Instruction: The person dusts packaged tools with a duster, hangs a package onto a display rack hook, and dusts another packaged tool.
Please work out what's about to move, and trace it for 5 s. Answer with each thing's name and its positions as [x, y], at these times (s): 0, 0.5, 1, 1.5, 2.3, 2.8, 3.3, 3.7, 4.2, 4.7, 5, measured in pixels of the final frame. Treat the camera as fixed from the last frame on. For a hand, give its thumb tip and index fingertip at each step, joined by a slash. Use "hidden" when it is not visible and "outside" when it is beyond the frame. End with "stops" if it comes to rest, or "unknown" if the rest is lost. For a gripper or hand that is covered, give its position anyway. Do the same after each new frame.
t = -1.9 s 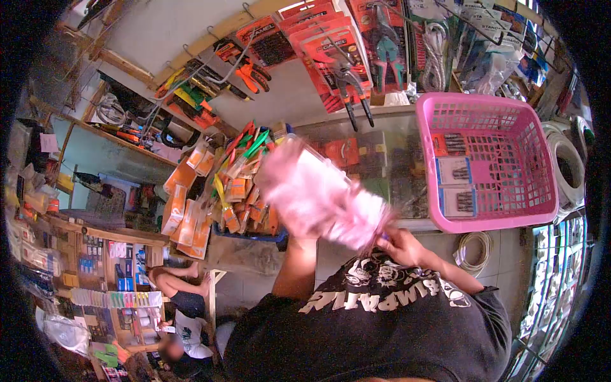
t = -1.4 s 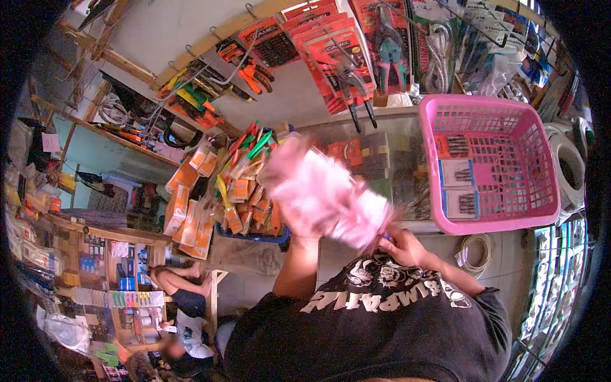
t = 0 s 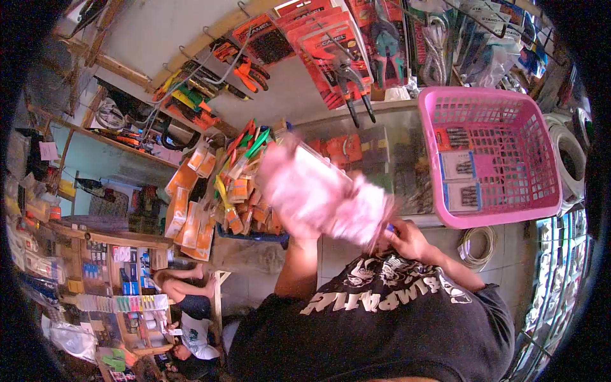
pink feather duster: [332, 201] [327, 205] [328, 214] [323, 218] [334, 201] [324, 212] [322, 222] [320, 229] [330, 212] [323, 211] [312, 230]
red Makita package with white back: [311, 178] [309, 172] [311, 174] [304, 182] [306, 195] [297, 205] [294, 201] [297, 203] [305, 200] [296, 203] [284, 199]
left hand: [275, 182]/[311, 156] [275, 182]/[309, 157] [285, 185]/[320, 164] [276, 190]/[310, 168] [271, 196]/[304, 168] [263, 210]/[287, 182] [261, 217]/[287, 185] [258, 222]/[284, 188] [267, 211]/[298, 177] [260, 215]/[294, 178] [254, 220]/[280, 187]
right hand: [381, 236]/[380, 227] [382, 238]/[380, 227] [384, 242]/[383, 235] [379, 245]/[376, 235] [379, 243]/[375, 242] [374, 244]/[370, 241] [375, 247]/[372, 245] [374, 251]/[374, 252] [381, 246]/[376, 240] [377, 242]/[374, 240] [368, 247]/[365, 239]

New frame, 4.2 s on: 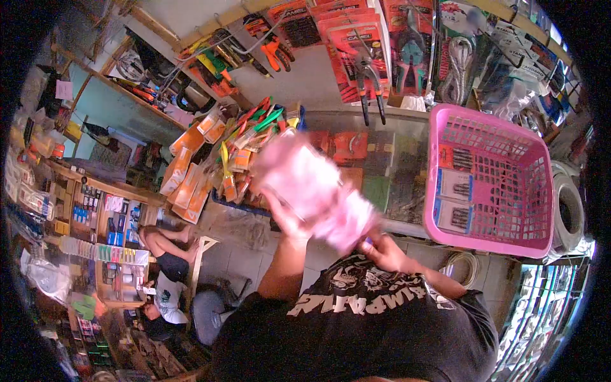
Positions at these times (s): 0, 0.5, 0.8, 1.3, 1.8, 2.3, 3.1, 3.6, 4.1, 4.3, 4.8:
pink feather duster: [323, 199] [317, 196] [303, 211] [294, 213] [285, 204] [290, 197] [345, 147] [358, 150] [332, 152] stops
red Makita package with white back: [301, 180] [292, 181] [281, 175] [267, 177] [265, 171] [258, 161] [253, 158] [264, 161] [262, 166] [263, 166] [269, 166]
left hand: [263, 182]/[299, 157] [255, 185]/[295, 157] [249, 189]/[280, 163] [242, 194]/[264, 167] [241, 180]/[265, 160] [232, 177]/[257, 149] [233, 165]/[261, 143] [240, 164]/[269, 148] stops
right hand: [363, 242]/[360, 236] [360, 237]/[358, 235] [351, 240]/[350, 232] [338, 237]/[336, 229] [325, 232]/[327, 225] [322, 225]/[326, 217] [344, 193]/[355, 195] [356, 196]/[365, 196] [331, 183]/[337, 170] [333, 180]/[339, 167] [335, 181]/[340, 168]

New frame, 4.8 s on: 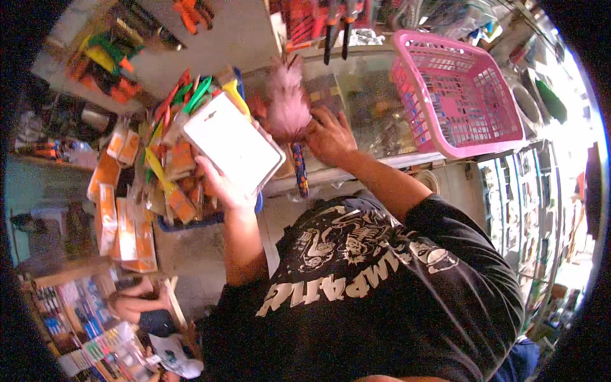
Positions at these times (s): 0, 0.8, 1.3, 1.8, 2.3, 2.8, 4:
red Makita package with white back: [234, 145] [468, 59] [547, 45] hidden hidden hidden hidden
left hand: [194, 159]/[228, 118] [468, 54]/[460, 38] unknown
right hand: [309, 139]/[307, 123] [495, 118]/[507, 84] unknown

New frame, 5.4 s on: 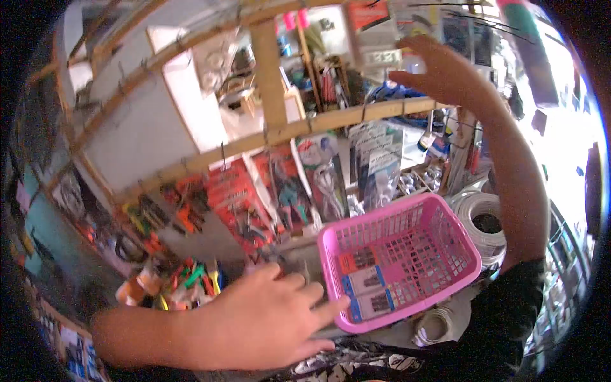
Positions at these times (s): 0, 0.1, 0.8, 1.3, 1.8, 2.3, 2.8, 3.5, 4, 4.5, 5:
blue and white nut socket package: [364, 281] [364, 281] [364, 281] [364, 281] [362, 279] [363, 282] [381, 269] [394, 251] [333, 283] [277, 308] [256, 325]
left hand: [322, 342]/[337, 298] [315, 363]/[334, 324] [380, 306]/[375, 293] [374, 307]/[363, 299] [377, 301]/[371, 289] [377, 304]/[370, 294] [377, 303]/[372, 292] [368, 296]/[371, 289] [299, 298]/[307, 281] [248, 303]/[278, 296] [237, 318]/[253, 314]
right hand: [394, 75]/[401, 44] [407, 100]/[407, 63] [383, 275]/[381, 261] [375, 287]/[376, 279] [371, 279]/[373, 265] [373, 272]/[377, 267] [384, 259]/[388, 254] [396, 242]/[402, 237] [350, 282]/[352, 275] [282, 321]/[281, 320] [261, 335]/[262, 341]

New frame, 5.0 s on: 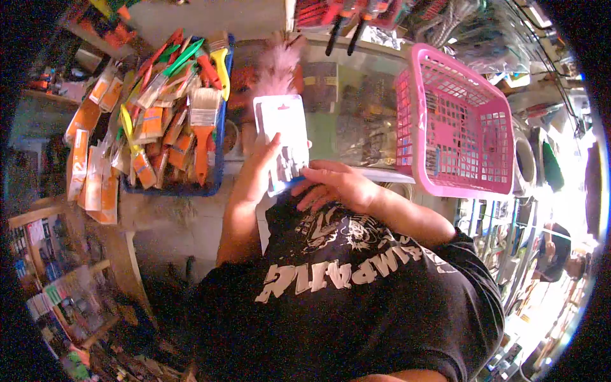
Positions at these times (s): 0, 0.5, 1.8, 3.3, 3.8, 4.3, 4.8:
pink feather duster: [278, 74] [278, 74] [363, 114] [328, 139] [337, 134] [349, 138] [357, 162]
blue and white nut socket package: [284, 143] [242, 154] [294, 132] [292, 137] [298, 135] [316, 130] [353, 94]
left hand: [274, 131]/[295, 125] [232, 159]/[253, 133] [257, 130]/[292, 110] [285, 127]/[304, 107] [273, 127]/[308, 109] [286, 100]/[334, 90] [312, 103]/[360, 100]
right hand: [309, 167]/[298, 175] [292, 151]/[294, 148] [376, 167]/[376, 178] [371, 181]/[370, 179] [371, 184]/[369, 183] [380, 205]/[371, 204] [383, 234]/[372, 232]

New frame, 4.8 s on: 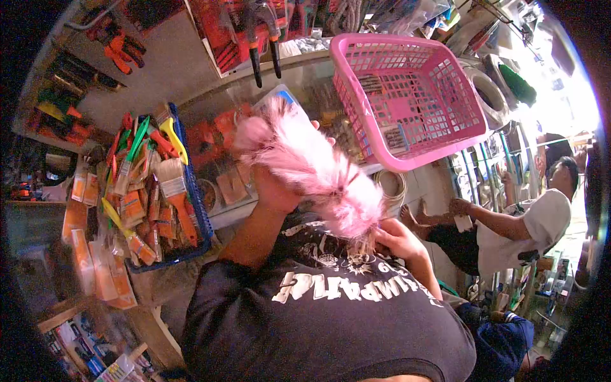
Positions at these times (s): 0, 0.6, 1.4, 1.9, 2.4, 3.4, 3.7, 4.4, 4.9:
pink feather duster: [317, 174] [318, 177] [304, 170] [287, 170] [287, 181] [285, 174] [288, 163] [272, 188] [269, 212]
blue and white nut socket package: [286, 115] [271, 128] [216, 150] [236, 179] [246, 149] [243, 176] [239, 170] [241, 155] [243, 168]
left hand: [253, 140]/[295, 117] [239, 155]/[283, 131] [200, 147]/[248, 127] [203, 168]/[232, 138] [219, 174]/[246, 148] [226, 170]/[253, 149] [217, 170]/[242, 148] [219, 169]/[245, 148] [225, 173]/[256, 157]
right hand: [372, 228]/[362, 230] [372, 242]/[364, 239] [362, 229]/[356, 226] [340, 220]/[335, 215] [345, 221]/[342, 219] [334, 215]/[332, 212] [325, 214]/[325, 207] [321, 220]/[324, 218] [324, 234]/[327, 227]

